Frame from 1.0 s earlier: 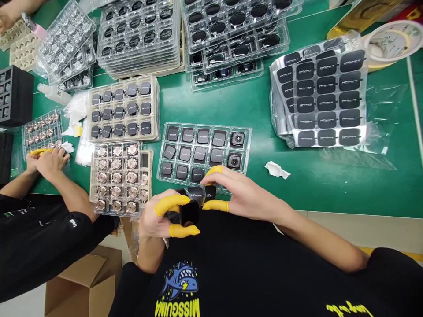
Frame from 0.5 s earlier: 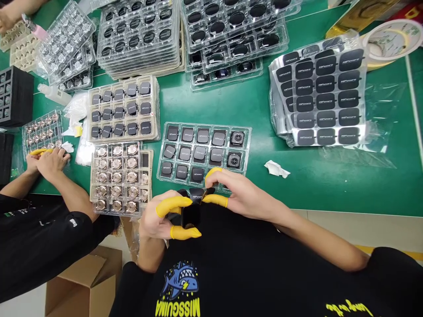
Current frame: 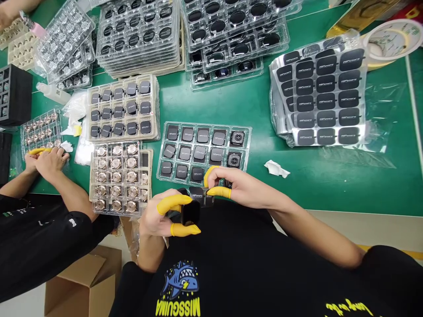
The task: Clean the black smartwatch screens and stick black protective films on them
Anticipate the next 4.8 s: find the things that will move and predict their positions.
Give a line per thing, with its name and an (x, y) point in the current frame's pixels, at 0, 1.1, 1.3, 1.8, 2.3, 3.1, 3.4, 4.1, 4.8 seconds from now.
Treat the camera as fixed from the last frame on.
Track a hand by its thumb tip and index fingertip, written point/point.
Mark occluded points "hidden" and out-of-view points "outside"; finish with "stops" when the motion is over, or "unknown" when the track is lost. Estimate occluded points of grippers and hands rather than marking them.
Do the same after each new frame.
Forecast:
black smartwatch: (191, 212) (187, 192) stops
black protective film: (209, 195) (191, 194) (185, 193) (187, 193) (187, 194) (188, 194) (187, 194) (187, 194) (184, 191)
clear backing strip with black film: (197, 193) (201, 209) stops
left hand: (202, 238)/(190, 200) (193, 221)/(186, 179) (193, 221)/(185, 179) (190, 222)/(185, 182) (192, 224)/(186, 179) (189, 222)/(186, 180) (190, 221)/(187, 178) (189, 225)/(184, 180) (188, 221)/(185, 179)

